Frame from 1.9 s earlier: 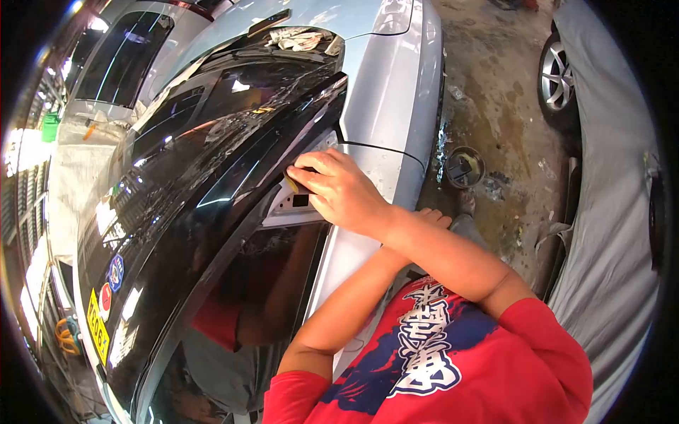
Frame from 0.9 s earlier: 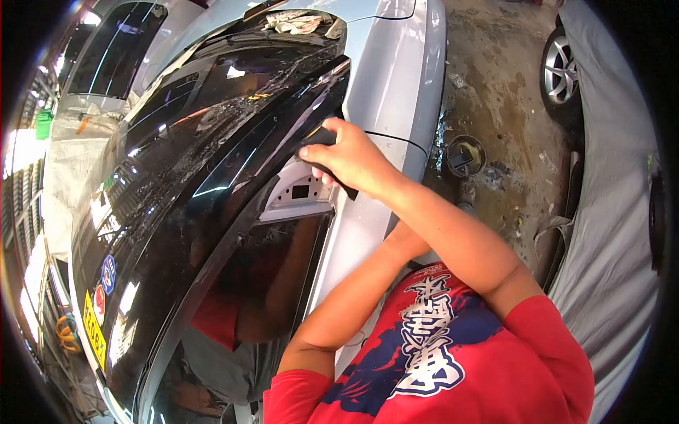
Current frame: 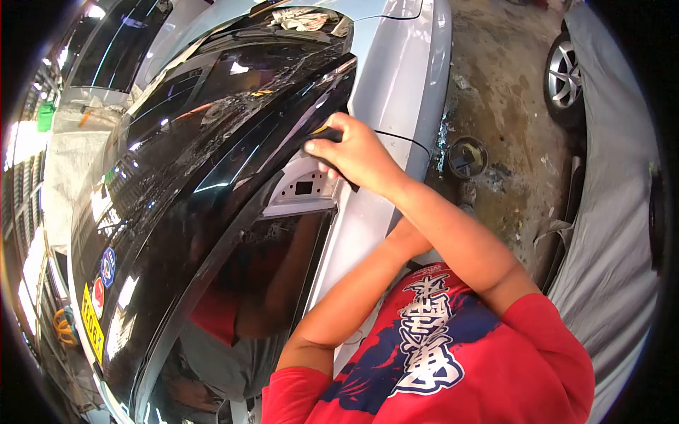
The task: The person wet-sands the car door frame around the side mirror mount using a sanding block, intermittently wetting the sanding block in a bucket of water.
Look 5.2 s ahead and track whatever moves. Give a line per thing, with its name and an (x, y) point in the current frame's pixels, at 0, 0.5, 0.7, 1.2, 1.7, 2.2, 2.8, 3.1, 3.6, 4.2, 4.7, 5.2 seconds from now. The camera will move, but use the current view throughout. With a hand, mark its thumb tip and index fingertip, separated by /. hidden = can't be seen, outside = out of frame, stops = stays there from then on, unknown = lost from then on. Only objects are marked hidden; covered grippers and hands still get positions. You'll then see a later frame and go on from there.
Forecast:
yellow sanding block wrapped in black sandpaper: (328, 140) (337, 133) (328, 139) (342, 134) (322, 143) (322, 140) (328, 138) (341, 130) (325, 137) (349, 128) (338, 136) (341, 135)
right hand: (306, 142)/(313, 142) (313, 137)/(325, 137) (307, 144)/(320, 142) (316, 140)/(325, 138) (300, 151)/(314, 148) (306, 146)/(323, 141) (306, 144)/(323, 143) (320, 133)/(331, 132) (303, 143)/(314, 143) (329, 133)/(338, 131) (328, 143)/(341, 137) (327, 140)/(341, 132)

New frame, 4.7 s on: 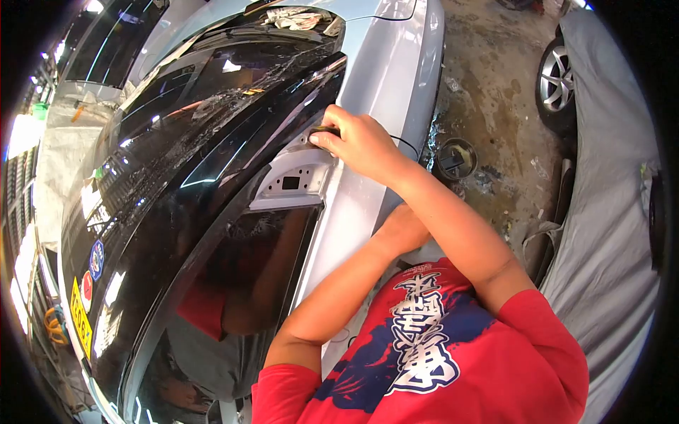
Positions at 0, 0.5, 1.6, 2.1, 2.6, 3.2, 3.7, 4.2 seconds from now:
yellow sanding block wrapped in black sandpaper: (326, 134) (329, 132) (351, 164) (346, 182) (352, 195) (329, 190) (407, 178) (545, 202)
left hand: (438, 226)/(439, 216) (436, 222)/(440, 207) (437, 215)/(439, 202) (435, 218)/(440, 207) (436, 221)/(436, 212) (434, 224)/(433, 213) (432, 230)/(433, 214) (486, 221)/(484, 207)
right hand: (315, 140)/(329, 134) (315, 137)/(329, 129) (335, 188)/(338, 128) (332, 204)/(333, 143) (339, 217)/(341, 167) (306, 208)/(332, 154) (388, 194)/(388, 152) (548, 181)/(543, 182)

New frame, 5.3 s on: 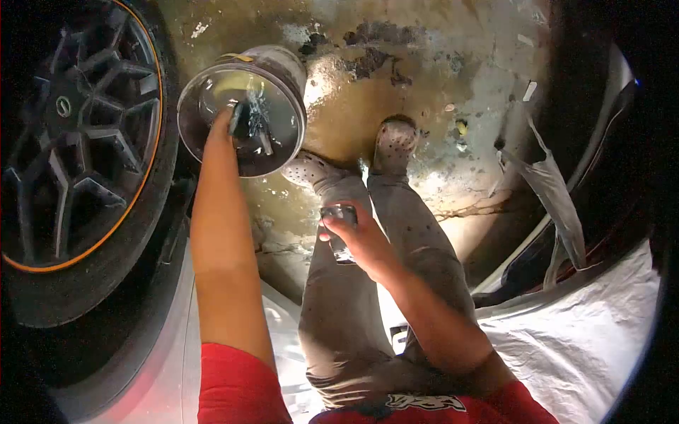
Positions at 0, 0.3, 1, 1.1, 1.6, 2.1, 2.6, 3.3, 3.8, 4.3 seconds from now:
yellow sanding block wrapped in black sandpaper: (339, 229) (340, 223) (349, 216) (351, 216) (355, 208) (353, 209) (361, 208) (195, 320) outside hidden
bunch of wet dark sandpaper sheets: (253, 119) (253, 119) (253, 119) (253, 119) (247, 142) (226, 189) (252, 127) (252, 127) (252, 127) hidden
left hand: (228, 99)/(239, 100) (255, 92)/(256, 92) (240, 75)/(245, 75) (240, 76)/(248, 76) (216, 114)/(207, 109) (200, 190)/(192, 181) (238, 162)/(233, 156) (168, 341)/(170, 278) outside unknown
right hand: (325, 218)/(326, 212) (325, 209)/(325, 204) (337, 193)/(333, 192) (337, 195)/(335, 195) (342, 183)/(342, 181) (340, 185)/(340, 186) (348, 183)/(348, 182) (234, 182)/(256, 147) unknown

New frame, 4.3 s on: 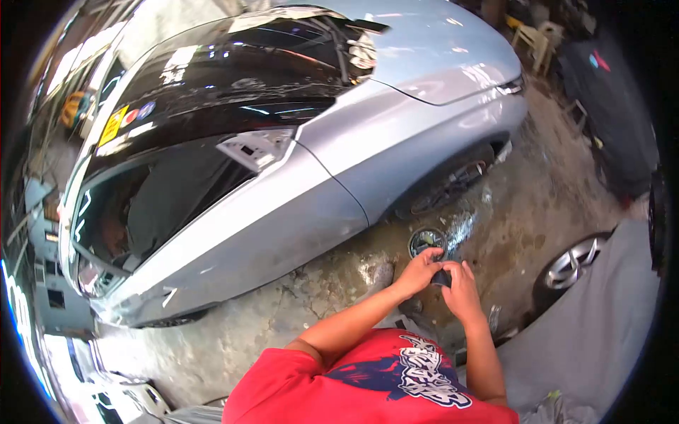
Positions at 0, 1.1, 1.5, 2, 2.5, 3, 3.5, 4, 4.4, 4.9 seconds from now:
yellow sanding block wrapped in black sandpaper: (441, 276) (302, 204) (251, 157) (245, 148) (251, 149) (253, 151) (265, 153) (253, 147) (246, 145) (264, 154)
left hand: (442, 264)/(443, 255) (266, 218)/(278, 206) (244, 122)/(250, 121) (257, 123)/(262, 120) (258, 120)/(262, 116) (255, 131)/(262, 128) (255, 131)/(259, 128) (256, 128)/(259, 126) (256, 132)/(260, 129) (253, 138)/(262, 134)
right hand: (446, 283)/(447, 268) (295, 210)/(311, 190) (251, 169)/(252, 149) (245, 158)/(244, 142) (251, 158)/(248, 141) (251, 160)/(248, 141) (262, 163)/(261, 146) (252, 159)/(250, 141) (244, 156)/(242, 139) (259, 162)/(262, 144)

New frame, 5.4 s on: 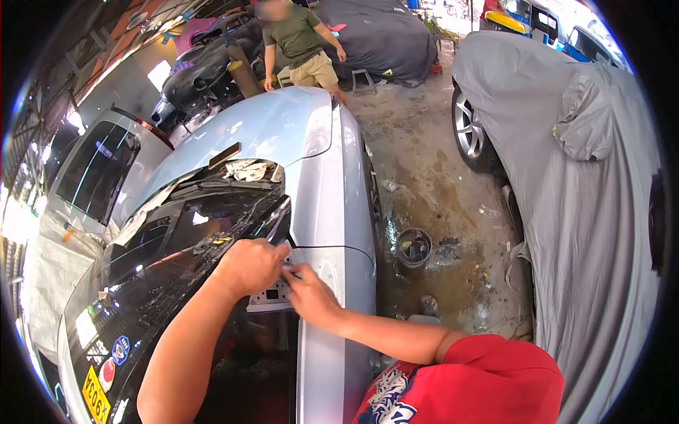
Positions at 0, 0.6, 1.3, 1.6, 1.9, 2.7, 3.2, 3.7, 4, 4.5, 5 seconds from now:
yellow sanding block wrapped in black sandpaper: (293, 275) (294, 276) (297, 276) (287, 279) (294, 283) (305, 274) (301, 279) (283, 285) (286, 281) (298, 281) (281, 286)
left hand: (278, 264)/(284, 251) (276, 261)/(282, 251) (278, 259)/(279, 251) (277, 257)/(283, 248) (278, 253)/(283, 243) (279, 254)/(282, 243) (278, 254)/(282, 242) (280, 256)/(282, 246) (278, 254)/(281, 245) (280, 255)/(281, 245) (284, 252)/(276, 248)
right hand: (293, 292)/(283, 271) (294, 290)/(284, 271) (301, 292)/(290, 270) (292, 294)/(280, 271) (298, 297)/(289, 275) (309, 284)/(297, 265) (305, 294)/(299, 272) (290, 299)/(280, 276) (290, 298)/(280, 277) (303, 296)/(295, 275) (287, 302)/(272, 281)

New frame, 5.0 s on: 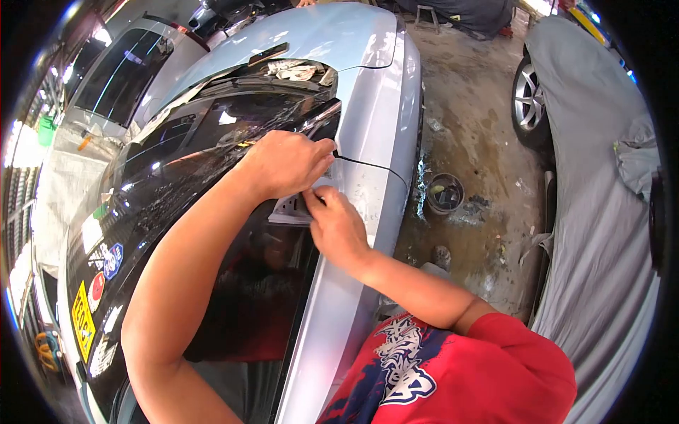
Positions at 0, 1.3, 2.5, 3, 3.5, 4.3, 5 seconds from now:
yellow sanding block wrapped in black sandpaper: (313, 198) (295, 212) (308, 193) (325, 192) (401, 194) (311, 190) (300, 189)
left hand: (328, 158)/(318, 153) (329, 156)/(321, 148) (329, 140)/(325, 132) (330, 141)/(325, 132) (285, 108)/(269, 104) (209, 109)/(199, 116) (202, 111)/(195, 117)
right hand: (316, 218)/(304, 190) (308, 228)/(281, 205) (315, 212)/(301, 183) (331, 209)/(320, 184) (395, 184)/(395, 176) (304, 201)/(303, 189) (298, 192)/(293, 183)

